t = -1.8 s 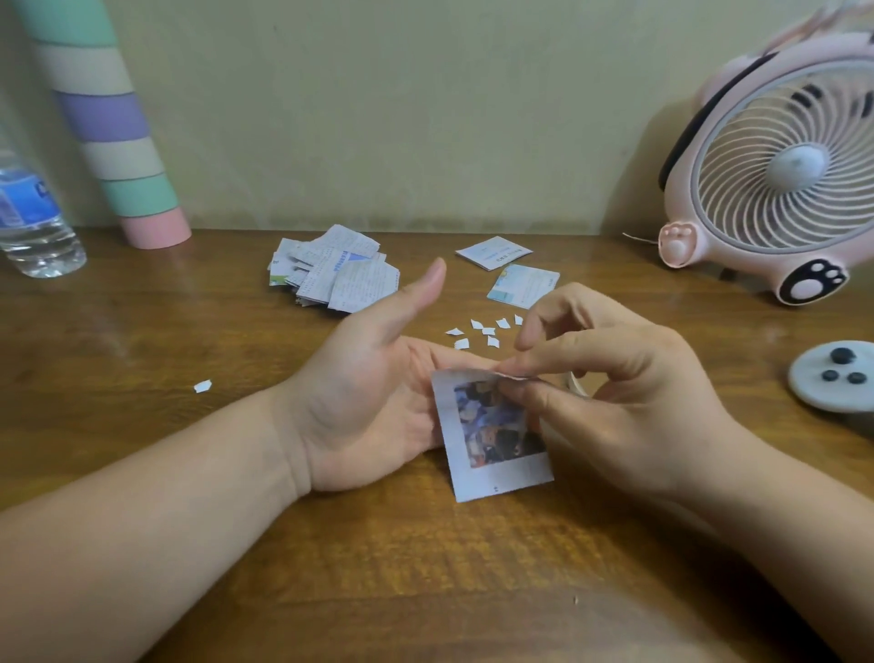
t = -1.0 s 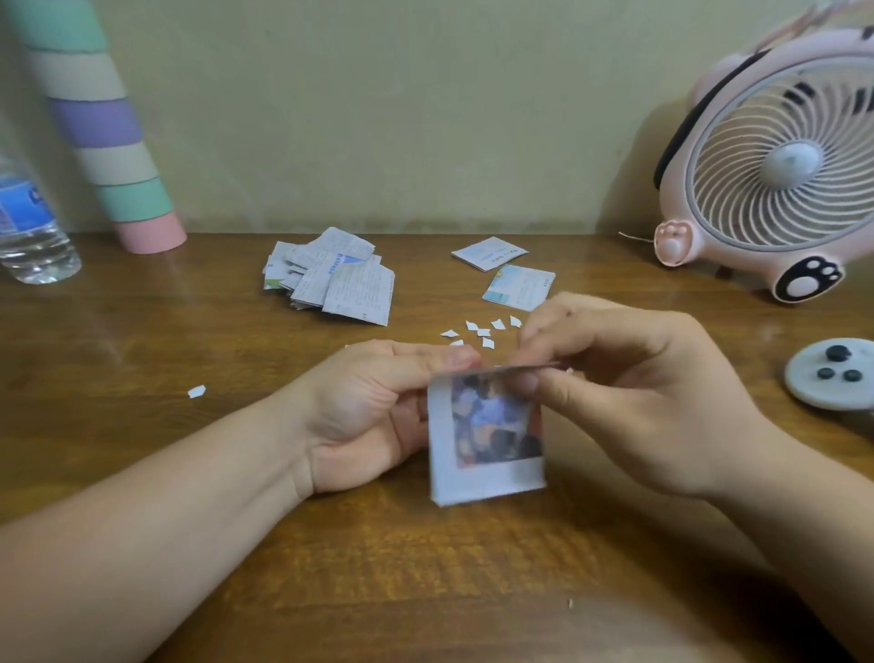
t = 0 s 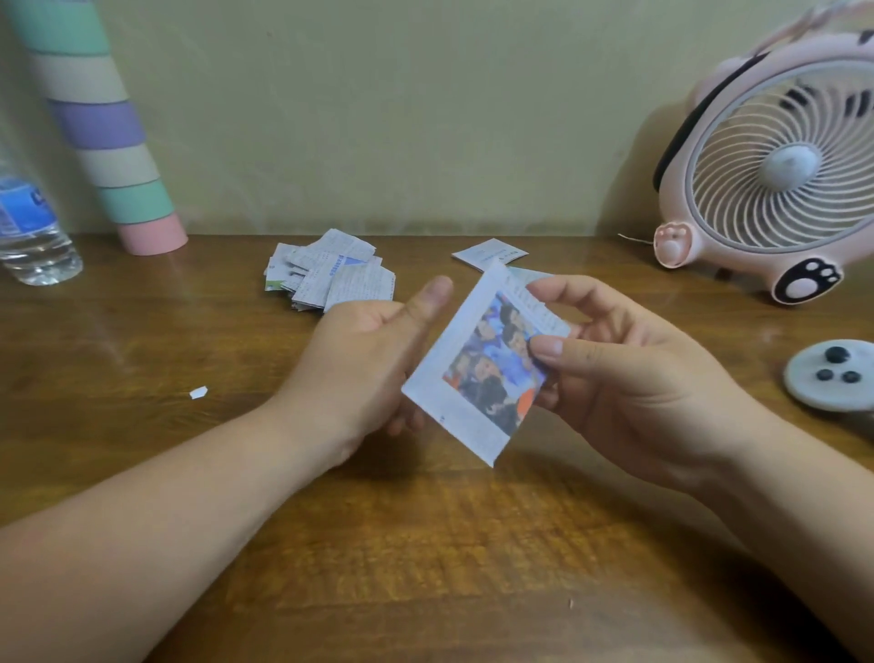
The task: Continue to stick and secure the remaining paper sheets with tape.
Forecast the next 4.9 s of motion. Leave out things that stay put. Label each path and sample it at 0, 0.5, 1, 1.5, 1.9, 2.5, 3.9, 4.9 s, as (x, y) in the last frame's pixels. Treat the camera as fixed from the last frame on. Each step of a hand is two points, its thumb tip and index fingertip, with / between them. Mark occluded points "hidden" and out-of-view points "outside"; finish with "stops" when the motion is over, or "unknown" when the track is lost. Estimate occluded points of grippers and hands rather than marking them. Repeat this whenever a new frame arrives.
newspaper sheet with color photo: (488, 364) (493, 316) (496, 413) (524, 362) (482, 370) (492, 469) (477, 448) (477, 448)
thin white tape roll: (572, 391) (572, 391) (572, 391) (572, 391) (572, 391) (572, 391) hidden (535, 420)
left hand: (452, 270)/(426, 371) (473, 320)/(487, 305) (489, 359)/(488, 371) (479, 382)/(480, 332) (425, 325)/(423, 281) (483, 378)/(514, 342) (518, 385)/(516, 376) (507, 353)/(511, 360)
right hand: (531, 351)/(524, 291) (528, 371)/(508, 369) (521, 318)/(534, 379) (559, 305)/(562, 314) (534, 379)/(540, 385) (486, 406)/(518, 401) (519, 386)/(508, 390) (492, 358)/(489, 383)

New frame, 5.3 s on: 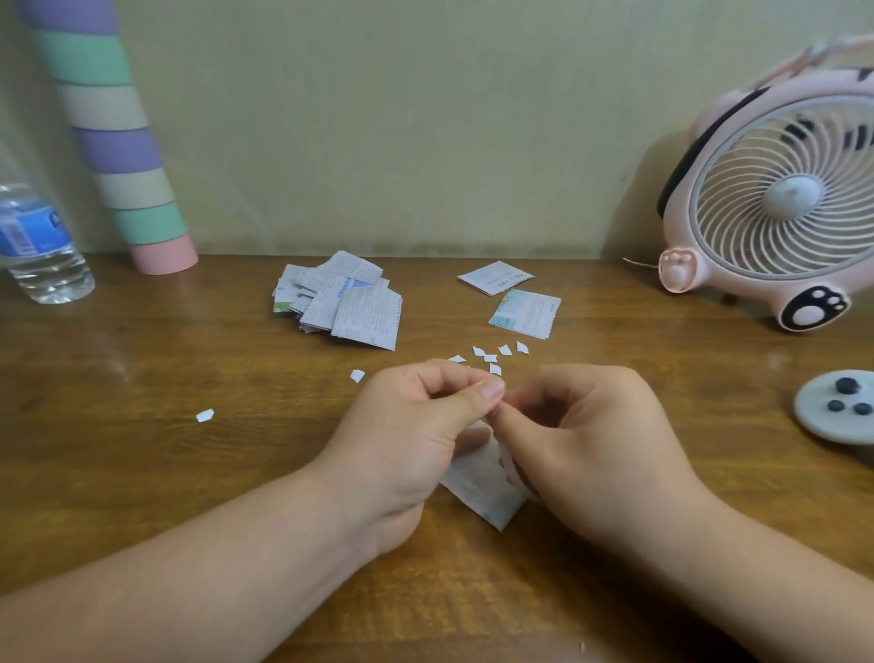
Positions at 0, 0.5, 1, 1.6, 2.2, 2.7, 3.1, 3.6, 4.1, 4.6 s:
thin white tape roll: (543, 418) (542, 376) (584, 397) (632, 422) (632, 422) hidden hidden hidden hidden hidden
small white piece of tape: hidden hidden (490, 385) (484, 384) (498, 388) (499, 393) (515, 381) (524, 383) stops
left hand: (501, 387)/(506, 399) (498, 385)/(507, 400) (506, 397)/(505, 399) (492, 389)/(495, 391) (502, 397)/(507, 400) (491, 386)/(516, 412) (452, 338)/(522, 393) (481, 354)/(527, 385) (483, 341)/(535, 386) (481, 353)/(529, 382)
right hand: (488, 398)/(509, 441) (510, 412)/(538, 453) (561, 377)/(568, 384) (492, 467)/(505, 477) (491, 476)/(497, 485) (499, 446)/(513, 461) (514, 382)/(521, 416) (528, 400)/(520, 423) (522, 384)/(520, 412) (524, 386)/(522, 412)

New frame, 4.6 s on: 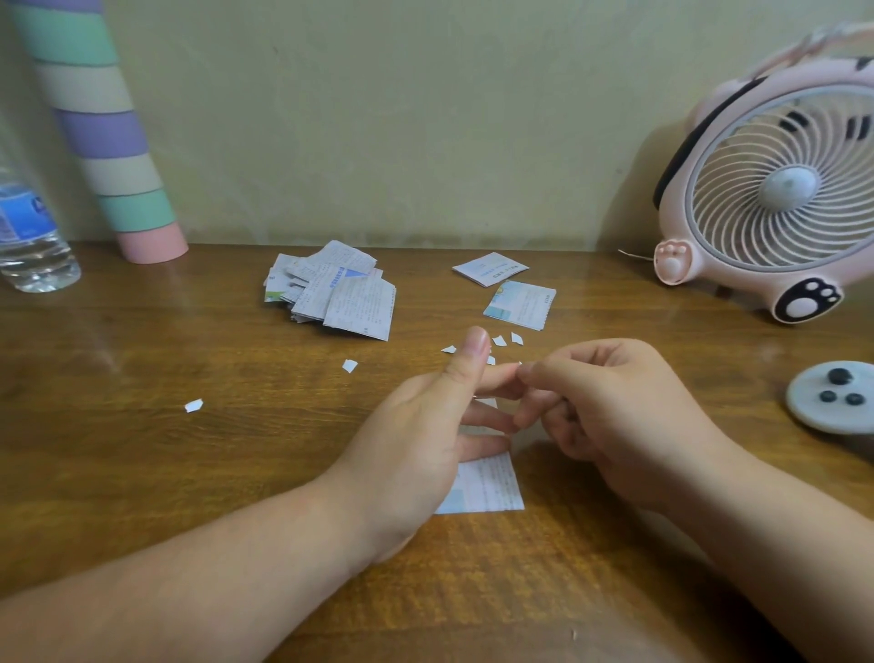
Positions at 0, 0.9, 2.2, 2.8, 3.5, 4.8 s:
small white piece of tape: (520, 366) (523, 373) (514, 382) (512, 387) (509, 382) hidden
left hand: (475, 341)/(524, 372) (500, 345)/(539, 378) (497, 396)/(521, 391) (502, 401)/(522, 375) (502, 400)/(507, 380) (435, 323)/(441, 390)
right hand: (518, 376)/(515, 401) (530, 392)/(520, 414) (521, 397)/(525, 419) (509, 371)/(513, 403) (521, 386)/(528, 411) (473, 418)/(448, 351)

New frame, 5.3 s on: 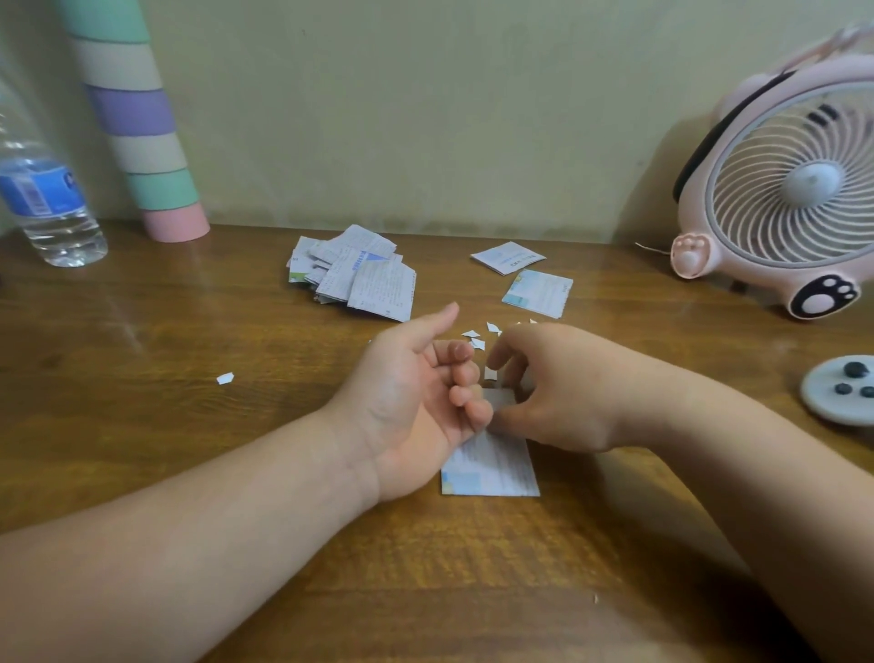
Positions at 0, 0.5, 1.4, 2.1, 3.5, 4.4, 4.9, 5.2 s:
newspaper sheet with color photo: (490, 448) (505, 481) (508, 468) (518, 418) (585, 439) (556, 437) (580, 423) (572, 417)
left hand: (466, 304)/(469, 352) (515, 408)/(492, 320) (500, 414)/(503, 297) (504, 362)/(484, 287) (511, 410)/(542, 396) (514, 375)/(510, 387) (510, 350)/(515, 378) (451, 268)/(519, 371)
right hand: (483, 411)/(487, 359) (490, 436)/(472, 346) (501, 442)/(498, 321) (510, 355)/(514, 367) (544, 409)/(518, 422) (511, 370)/(507, 353) (515, 366)/(529, 358) (519, 364)/(519, 364)

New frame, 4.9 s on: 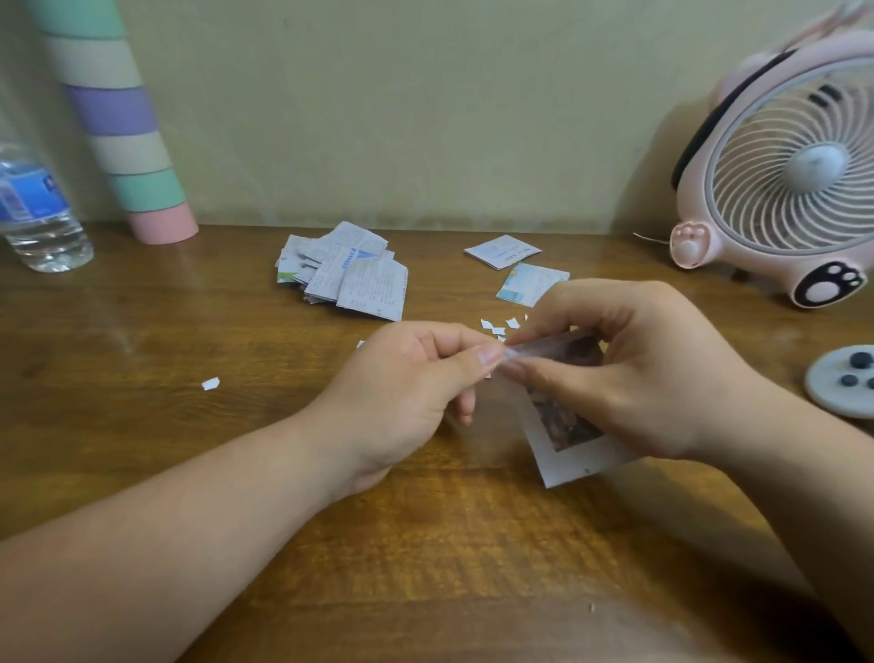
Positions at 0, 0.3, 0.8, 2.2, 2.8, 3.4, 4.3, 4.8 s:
newspaper sheet with color photo: (571, 427) (562, 421) (542, 417) (483, 385) (487, 415) (480, 409) (480, 396) (450, 381)
newspaper sheet with headline and red corner: (529, 283) (529, 283) (529, 283) (529, 283) (529, 283) (525, 274) (542, 253) (497, 382)
left hand: (501, 349)/(506, 378) (436, 266)/(509, 371) (459, 294)/(505, 354) (477, 363)/(462, 325) (489, 376)/(489, 317) (481, 372)/(485, 326) (487, 364)/(473, 322) (487, 355)/(470, 306)
right hand: (506, 366)/(519, 357) (510, 364)/(510, 364) (503, 346)/(515, 356) (467, 348)/(496, 311) (526, 286)/(533, 299) (534, 282)/(551, 299) (571, 247)/(564, 251) (505, 355)/(478, 360)

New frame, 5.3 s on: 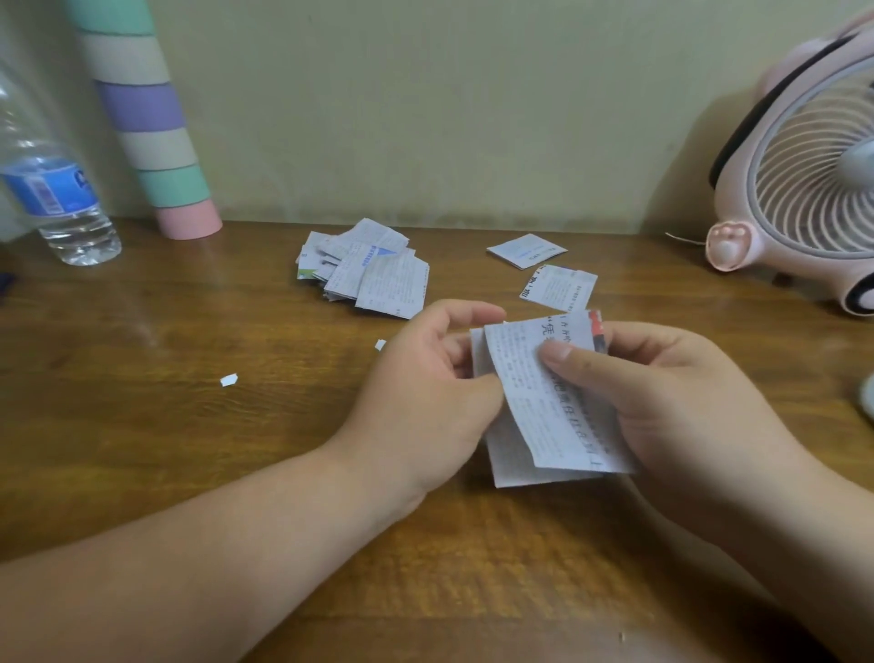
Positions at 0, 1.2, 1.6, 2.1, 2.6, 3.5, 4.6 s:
newspaper sheet with color photo: (503, 431) (508, 442) (499, 436) (517, 436) (517, 438) (518, 449) (543, 380)
newspaper sheet with headline and red corner: (559, 392) (578, 394) (569, 396) (584, 389) (584, 392) (580, 401) (531, 350)
left hand: (520, 376)/(507, 319) (515, 351)/(524, 357) (513, 347)/(518, 349) (509, 348)/(522, 350) (510, 342)/(518, 344) (519, 349)/(519, 352) (505, 380)/(520, 385)
right hand: (545, 350)/(523, 354) (559, 356)/(525, 364) (554, 350)/(523, 362) (560, 350)/(534, 358) (562, 352)/(534, 358) (548, 359)/(532, 364) (537, 391)/(520, 375)

